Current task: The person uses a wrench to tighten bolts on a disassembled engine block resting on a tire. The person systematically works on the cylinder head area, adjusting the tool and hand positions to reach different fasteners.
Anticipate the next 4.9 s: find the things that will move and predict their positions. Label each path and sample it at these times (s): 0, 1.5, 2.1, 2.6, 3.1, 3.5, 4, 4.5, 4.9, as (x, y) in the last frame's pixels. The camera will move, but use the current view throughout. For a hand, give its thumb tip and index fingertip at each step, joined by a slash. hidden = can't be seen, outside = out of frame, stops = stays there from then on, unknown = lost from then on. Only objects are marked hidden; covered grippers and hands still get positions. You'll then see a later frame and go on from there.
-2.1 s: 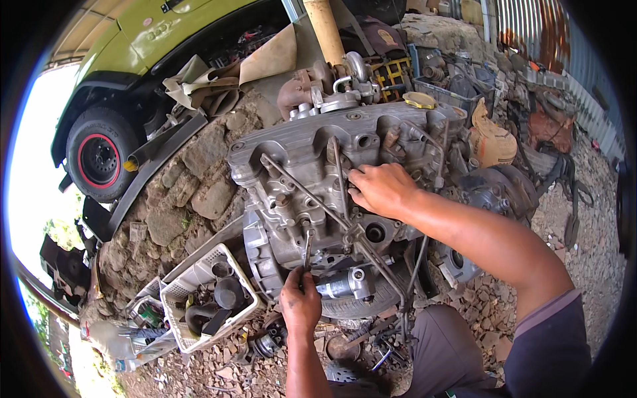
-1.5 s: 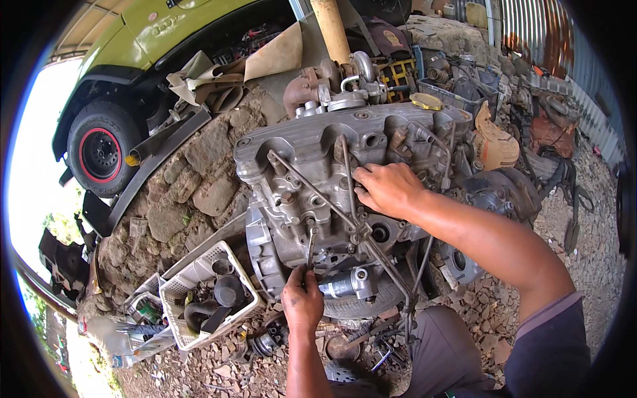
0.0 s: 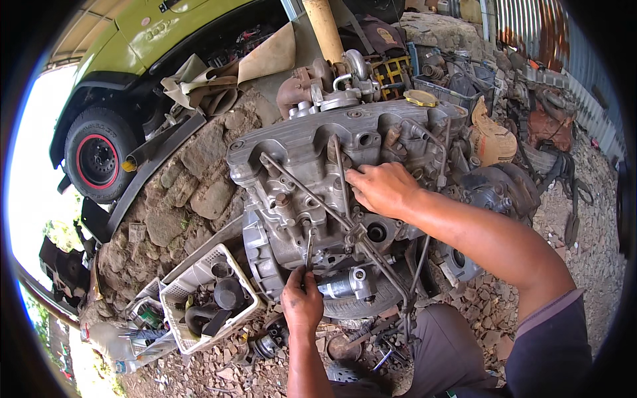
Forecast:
silver combination wrench: (310, 250) (309, 250) (317, 248) (319, 244) (321, 243) (331, 244) (361, 236) (368, 200) (367, 194)
left hand: (308, 273)/(305, 268) (308, 274)/(306, 269) (313, 270)/(311, 266) (319, 268)/(316, 263) (319, 269)/(315, 262) (329, 269)/(327, 264) (365, 249)/(369, 247) (390, 211)/(386, 207) (385, 196)/(388, 190)
right hand: (359, 192)/(355, 176) (358, 192)/(360, 178) (364, 190)/(360, 175) (362, 187)/(359, 172) (363, 186)/(362, 175) (362, 186)/(363, 175) (390, 183)/(393, 177) stops

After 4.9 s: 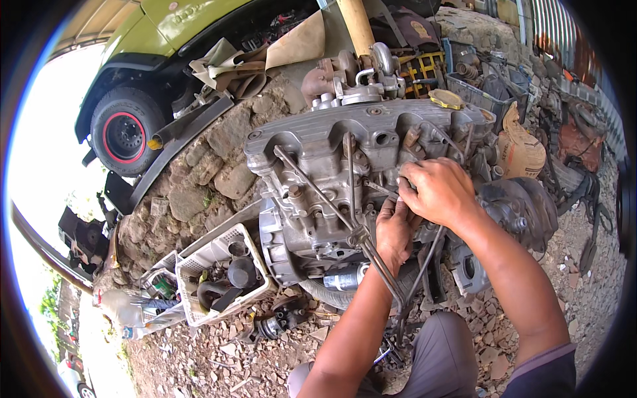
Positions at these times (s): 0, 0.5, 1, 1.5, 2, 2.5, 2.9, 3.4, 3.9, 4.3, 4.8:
silver combination wrench: (384, 192) (379, 198) (379, 199) (379, 201) (379, 201) (383, 205) (387, 192) (385, 188) (382, 190) stops
left hand: (402, 196)/(406, 190) (389, 205)/(402, 210) (392, 211)/(398, 210) (394, 213)/(395, 204) (392, 214)/(392, 203) (402, 214)/(403, 203) (410, 200)/(410, 189) (405, 194)/(407, 186) (399, 195)/(406, 194) (401, 194)/(408, 194) (398, 201)/(407, 202)
right hand: (405, 183)/(411, 175) (409, 181)/(414, 174) (408, 180)/(414, 173) (411, 179)/(417, 174) (410, 180)/(417, 176) (409, 181)/(418, 179) (408, 181)/(418, 180) (409, 167)/(415, 166) (527, 144)/(523, 144) (531, 186)/(533, 178) (533, 186)/(535, 178)

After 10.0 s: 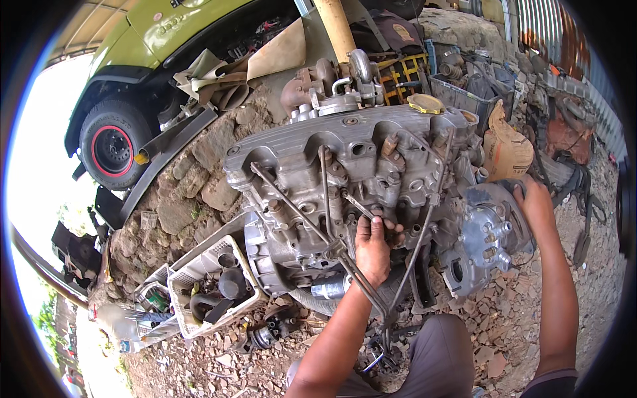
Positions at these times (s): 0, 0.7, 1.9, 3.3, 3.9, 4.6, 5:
silver combination wrench: (360, 207) (371, 206) (316, 242) (293, 243) (292, 243) (294, 239) (294, 238)
left hand: (378, 217)/(382, 214) (388, 215)/(392, 210) (322, 260)/(328, 252) (311, 253)/(294, 257) stops
right hand: (519, 186)/(522, 181) (522, 181)/(525, 174) (524, 177)/(526, 167) (399, 186)/(393, 174) (396, 185)/(392, 175) (397, 182)/(396, 174) (400, 182)/(397, 172)

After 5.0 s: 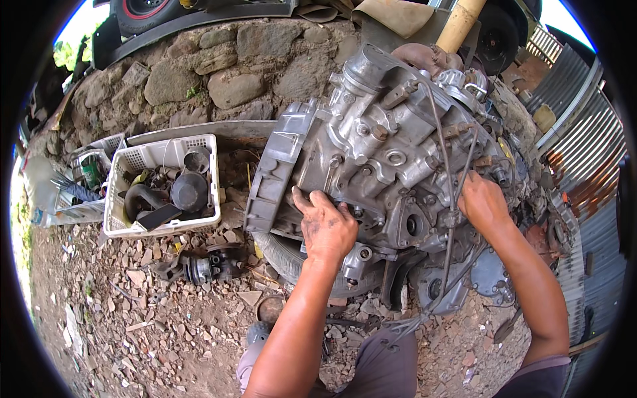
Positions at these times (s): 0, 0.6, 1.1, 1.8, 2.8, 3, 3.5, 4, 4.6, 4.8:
silver combination wrench: (330, 178) (330, 178) (329, 178) (332, 179) (332, 178) (333, 179) (331, 179) (332, 180) (427, 203) (439, 204)
left hand: (341, 205)/(319, 200) (340, 205)/(317, 198) (339, 205)/(317, 199) (341, 204)/(320, 200) (341, 205)/(320, 202) (342, 205)/(320, 198) (340, 205)/(320, 201) (335, 201)/(320, 200) (424, 224)/(426, 223) (439, 225)/(443, 220)
right hand: (463, 192)/(467, 183) (463, 193)/(467, 183) (464, 192)/(467, 184) (466, 193)/(465, 186) (466, 193)/(465, 188) (465, 191)/(466, 186) (462, 195)/(465, 187) (509, 184)/(513, 172) (526, 254)/(521, 252) (525, 256)/(520, 254)

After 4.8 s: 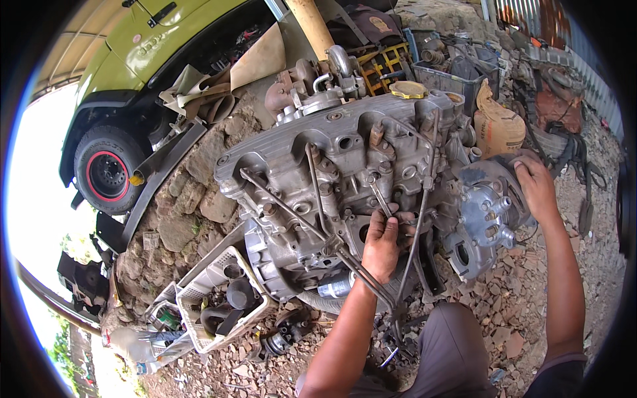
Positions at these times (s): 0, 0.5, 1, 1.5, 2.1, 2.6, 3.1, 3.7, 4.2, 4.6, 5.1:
silver combination wrench: (381, 199) (392, 197) (394, 194) (387, 196) (365, 197) (369, 195) (370, 195) (375, 197) (362, 197) (357, 193) (356, 195)
left hand: (393, 217)/(398, 208) (408, 210)/(410, 202) (408, 204)/(412, 202) (404, 207)/(409, 208) (358, 215)/(357, 218) (364, 215)/(364, 215) (371, 217)/(374, 217) (380, 216)/(381, 209) (352, 216)/(353, 206) (342, 208)/(337, 200) (344, 211)/(344, 210)

